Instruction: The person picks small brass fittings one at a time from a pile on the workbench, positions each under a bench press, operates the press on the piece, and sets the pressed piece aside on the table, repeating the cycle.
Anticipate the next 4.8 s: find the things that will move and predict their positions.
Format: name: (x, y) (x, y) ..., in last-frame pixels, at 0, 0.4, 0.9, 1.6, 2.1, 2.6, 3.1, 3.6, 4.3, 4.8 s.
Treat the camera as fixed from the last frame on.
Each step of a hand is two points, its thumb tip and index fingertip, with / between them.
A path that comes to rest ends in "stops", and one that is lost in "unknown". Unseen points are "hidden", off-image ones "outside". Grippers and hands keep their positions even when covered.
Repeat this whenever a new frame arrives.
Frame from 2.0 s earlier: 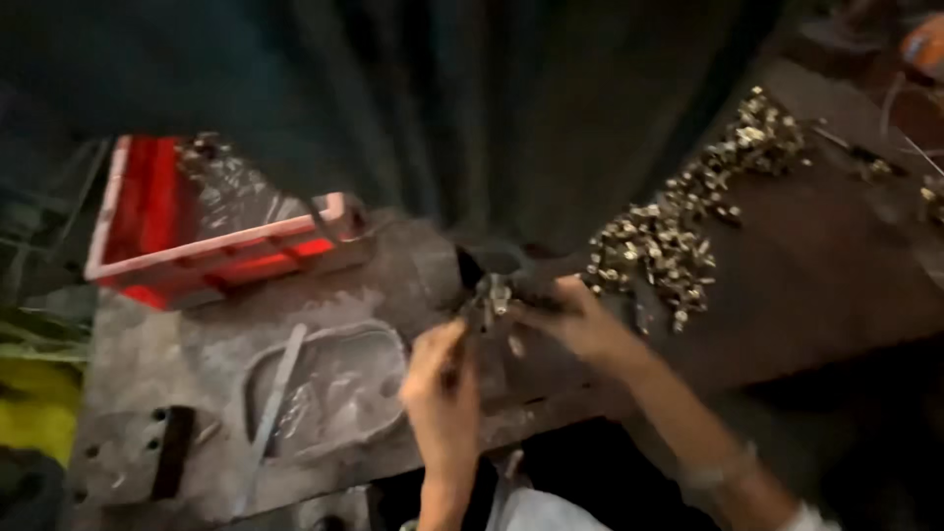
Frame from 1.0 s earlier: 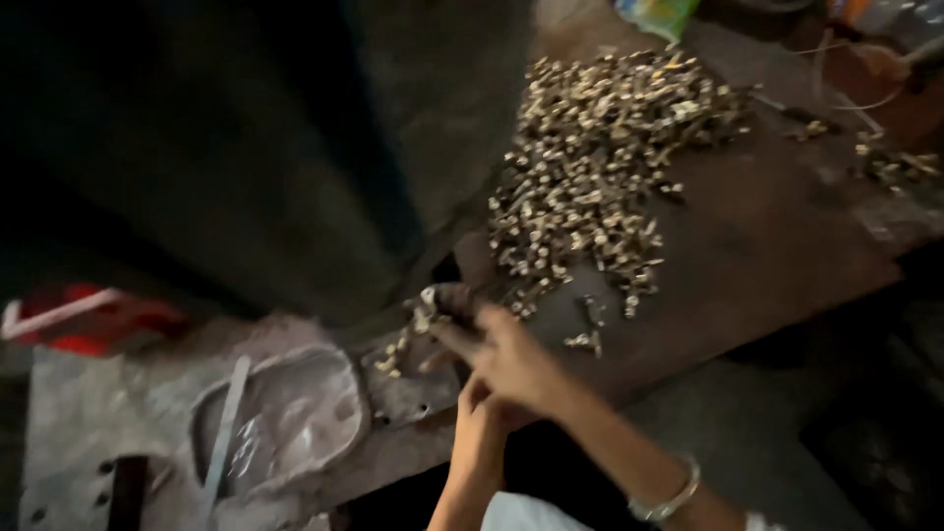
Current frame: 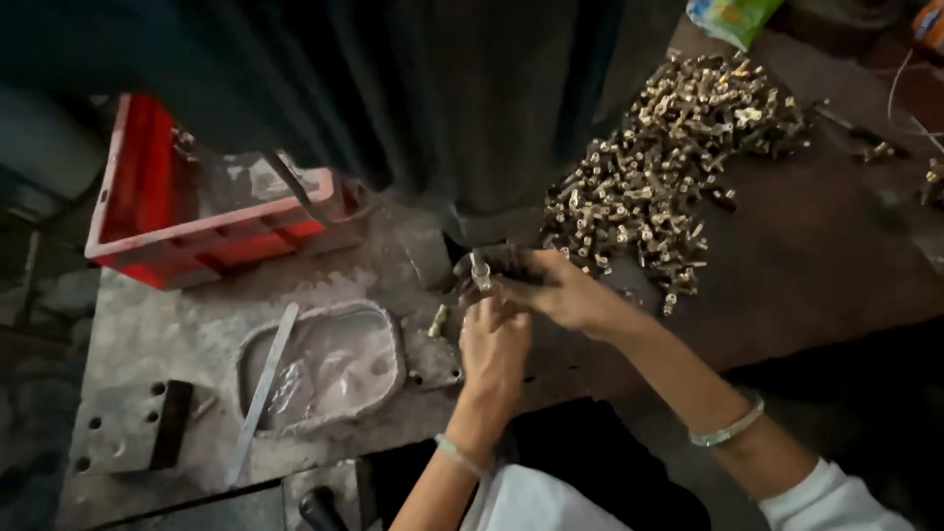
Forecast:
brass valve fitting: (438, 320) (438, 320) (438, 320) (438, 320) (435, 321) (427, 347) (461, 368) (466, 381) (419, 312) (441, 324)
small dark rag: (513, 264) (515, 273) (515, 273) (513, 275) (514, 277) (508, 283) (512, 277) (513, 278) (512, 275) (527, 375)
small paste applicator stick: hidden hidden (379, 335) (450, 362) hidden hidden hidden hidden hidden hidden
left hand: (515, 315)/(501, 295) (492, 422)/(491, 372) (374, 342)/(373, 327) (454, 377)/(445, 366) (433, 333)/(422, 309) (428, 359)/(421, 339) (453, 380)/(435, 353) (457, 390)/(438, 362) (392, 346)/(336, 321) (480, 379)/(470, 356)
right hand: (487, 292)/(471, 286) (486, 292)/(474, 278) (487, 291)/(473, 279) (485, 290)/(470, 275) (484, 290)/(472, 276) (480, 289)/(465, 271) (487, 291)/(473, 280) (485, 292)/(470, 270) (498, 301)/(485, 285) (513, 391)/(517, 385)

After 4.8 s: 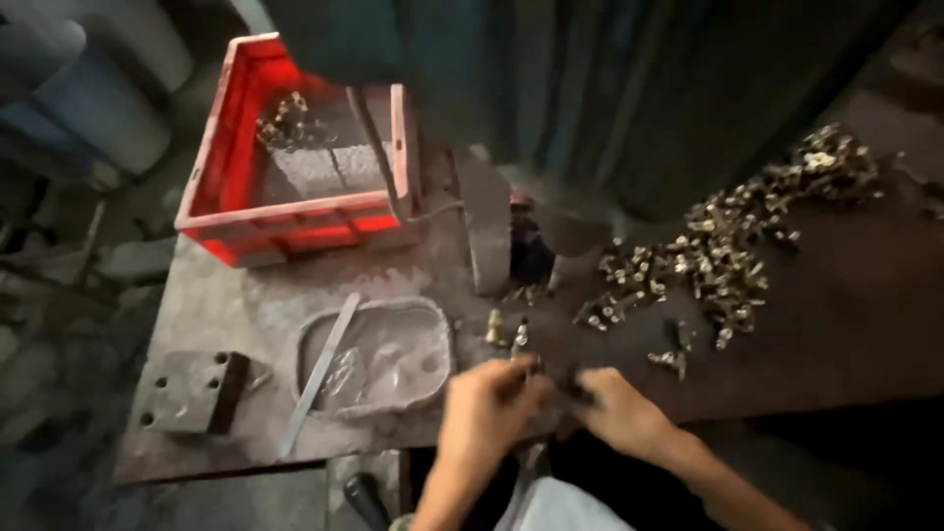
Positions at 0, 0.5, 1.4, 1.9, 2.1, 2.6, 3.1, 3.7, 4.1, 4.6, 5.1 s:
brass valve fitting: (521, 336) (528, 322) (542, 296) (541, 298) (544, 303) (557, 287) (538, 286) (533, 289) (552, 278) stops
brass valve fitting: hidden hidden hidden (604, 386) (584, 382) (539, 363) (502, 349) stops
small dark rag: (575, 389) (524, 339) (579, 299) (575, 289) (582, 289) (588, 291) (566, 293) (561, 295) (581, 289) (575, 292) (575, 302)
left hand: (538, 386)/(529, 362) (455, 356)/(448, 332) (649, 349)/(669, 314) (596, 382)/(599, 382) (575, 402)/(574, 375) (516, 368)/(514, 332) (703, 350)/(705, 323) (750, 320)/(751, 309) (622, 406)/(617, 395) (421, 351)/(420, 337) (434, 362)/(432, 351)
right hand: (561, 403)/(564, 398) (545, 364)/(533, 350) (554, 310)/(545, 302) (557, 310)/(546, 294) (563, 314)/(547, 308) (562, 305)/(549, 290) (549, 308)/(548, 294) (545, 316)/(543, 301) (556, 306)/(547, 301) (552, 300)/(537, 289) (551, 302)/(539, 299)

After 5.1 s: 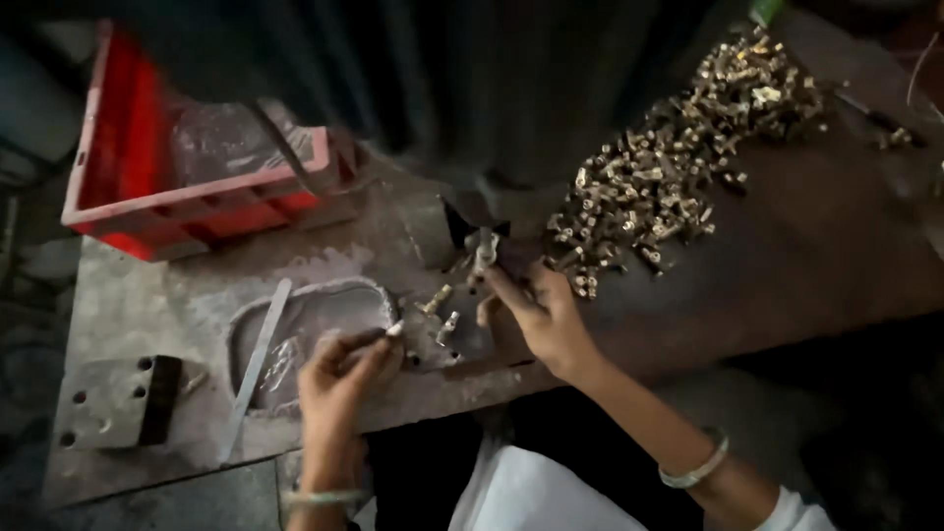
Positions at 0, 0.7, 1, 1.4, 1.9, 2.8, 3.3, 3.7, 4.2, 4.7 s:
brass valve fitting: (435, 301) (435, 301) (435, 301) (435, 301) (441, 337) (443, 362) (364, 317) (429, 308) (436, 284) (456, 303)
brass valve fitting: (485, 252) (480, 257) (476, 253) (477, 263) (479, 259) (474, 257) (478, 261) (494, 274) (493, 272) hidden
small dark rag: (516, 273) (513, 270) (509, 269) (511, 268) (510, 269) (503, 264) (514, 265) (527, 285) (524, 284) (517, 371)
small paste applicator stick: (389, 333) (425, 355) (451, 342) hidden hidden hidden hidden hidden hidden hidden
left hand: (380, 350)/(379, 338) (428, 371)/(419, 364) (455, 355)/(443, 344) (445, 320)/(431, 287) (435, 342)/(426, 321) (442, 371)/(427, 348) (384, 330)/(322, 295) (421, 325)/(429, 282) (435, 300)/(420, 275) (489, 346)/(481, 313)
right hand: (491, 276)/(479, 274) (488, 275)/(473, 263) (482, 279)/(473, 270) (483, 282)/(469, 270) (484, 279)/(469, 266) (483, 273)/(467, 264) (493, 283)/(480, 273) (498, 304)/(490, 303) (508, 286)/(496, 284) (499, 384)/(492, 364)

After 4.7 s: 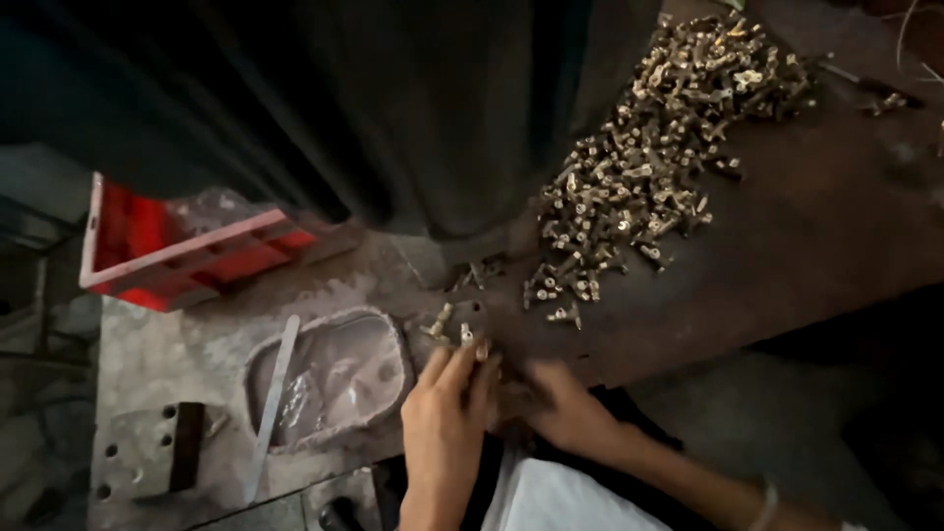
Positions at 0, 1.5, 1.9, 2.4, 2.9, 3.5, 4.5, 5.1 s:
brass valve fitting: (466, 336) (482, 288) (467, 289) (457, 297) (467, 285) (470, 284) stops
brass valve fitting: hidden hidden hidden (588, 302) (522, 396) hidden (451, 362) (451, 362)
small dark rag: (516, 386) (511, 283) (494, 289) (483, 298) (494, 269) (500, 271) (509, 293) (506, 291)
small paste applicator stick: hidden hidden hidden hidden hidden hidden (370, 352) (444, 386)
left hand: (483, 365)/(472, 334) (467, 353)/(448, 321) (591, 287)/(585, 268) (577, 302)/(570, 285) (519, 418)/(511, 370) (469, 373)/(470, 331) (373, 361)/(366, 348) (448, 410)/(436, 402)
right hand: (500, 401)/(492, 382) (488, 306)/(482, 308) (474, 311)/(460, 300) (462, 319)/(463, 313) (484, 300)/(464, 290) (484, 302)/(463, 290) (482, 300)/(472, 301) (480, 293)/(464, 281)

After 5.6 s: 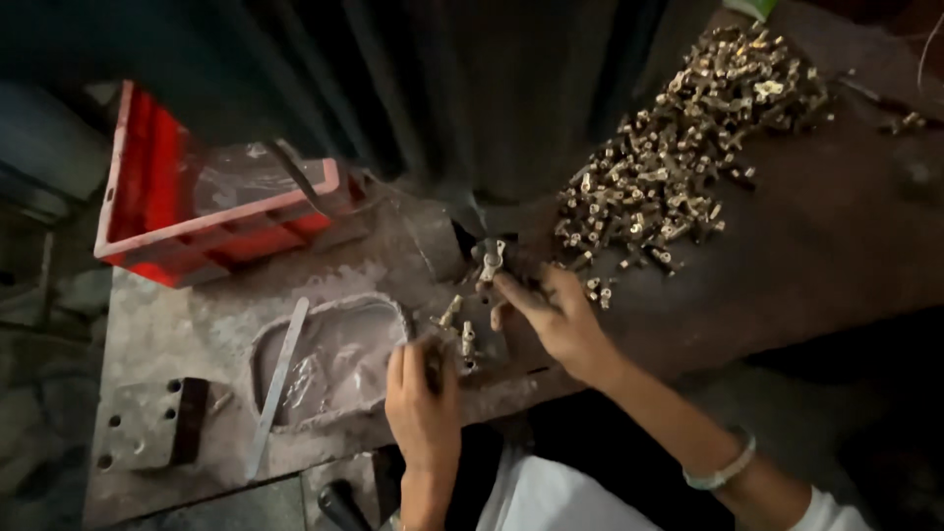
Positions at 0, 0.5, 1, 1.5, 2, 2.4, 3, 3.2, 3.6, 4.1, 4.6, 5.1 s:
brass valve fitting: (448, 313) (447, 334) (468, 379) (467, 393) (469, 384) (482, 306) (452, 325) stops
brass valve fitting: (493, 260) (491, 275) (493, 286) (488, 293) (491, 293) (498, 295) hidden hidden hidden hidden hidden hidden
brass valve fitting: (469, 339) (469, 339) (469, 339) (469, 339) (469, 339) (469, 339) (469, 339) (469, 339) (493, 288) (492, 282) (492, 276) (491, 285)
brass valve fitting: hidden hidden hidden hidden hidden hidden hidden hidden hidden hidden (645, 290) (522, 372)
small dark rag: (527, 276) (525, 284) (528, 290) (524, 294) (528, 298) (530, 312) (500, 355) (492, 320) (528, 300) (525, 291) (520, 276) (522, 264)
left hand: (453, 365)/(439, 350) (446, 350)/(439, 329) (462, 385)/(443, 360) (465, 398)/(450, 374) (464, 397)/(445, 371) (477, 346)/(485, 312) (365, 354)/(356, 332) (375, 357)/(372, 313) (500, 309)/(477, 274) (562, 373)/(561, 328) (642, 308)/(644, 285) (515, 392)/(508, 355)
right hand: (499, 282)/(488, 282) (502, 287)/(489, 288) (504, 290)/(494, 295) (500, 296)/(490, 300) (505, 299)/(493, 301) (518, 321)/(509, 312) (541, 384)/(521, 359) (510, 356)/(504, 349) (519, 318)/(510, 311) (518, 314)/(531, 290) (501, 300)/(485, 285) (507, 288)/(500, 296)

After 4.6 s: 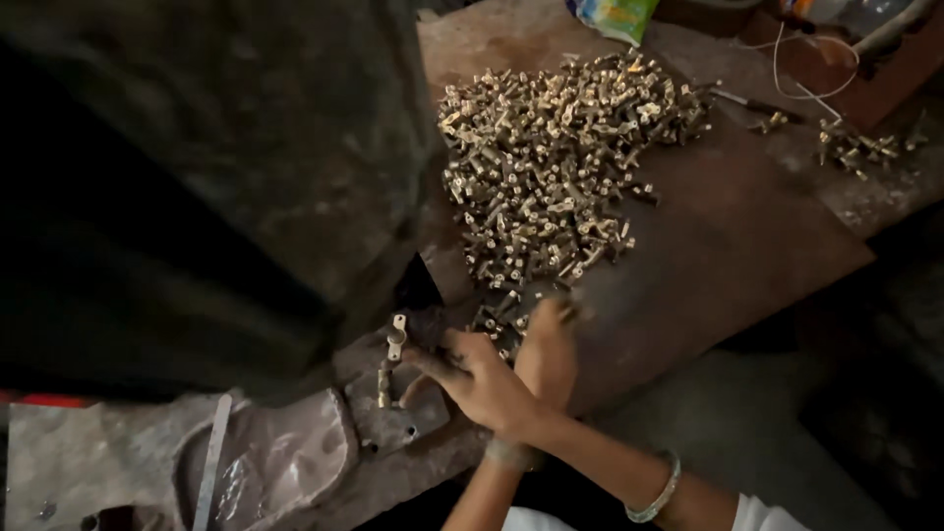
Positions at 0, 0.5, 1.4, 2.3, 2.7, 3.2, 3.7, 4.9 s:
brass valve fitting: (385, 386) (385, 386) (385, 386) (385, 386) (385, 386) (385, 386) (377, 370) (362, 383)
brass valve fitting: (397, 338) (398, 346) (398, 325) (395, 330) (392, 329) (396, 325) (397, 324) (424, 367)
brass valve fitting: (568, 307) (450, 426) (402, 405) stops
small dark rag: (429, 329) (430, 316) (433, 316) (432, 328) (430, 331) (433, 331) (437, 330) (458, 365)
small paste applicator stick: hidden hidden hidden (300, 426) (395, 433) hidden hidden hidden
left hand: (566, 328)/(563, 305) (440, 455)/(428, 416) (505, 412)/(506, 383) (309, 420)/(306, 414) (392, 458)/(378, 447) (389, 444)/(376, 441) (378, 388)/(365, 384) (364, 409)/(356, 374)
right hand: (412, 359)/(396, 344) (417, 345)/(414, 353) (416, 340)/(404, 322) (413, 343)/(400, 334) (408, 346)/(391, 332) (409, 345)/(397, 342) (410, 341)/(400, 339) (449, 380)/(445, 365)

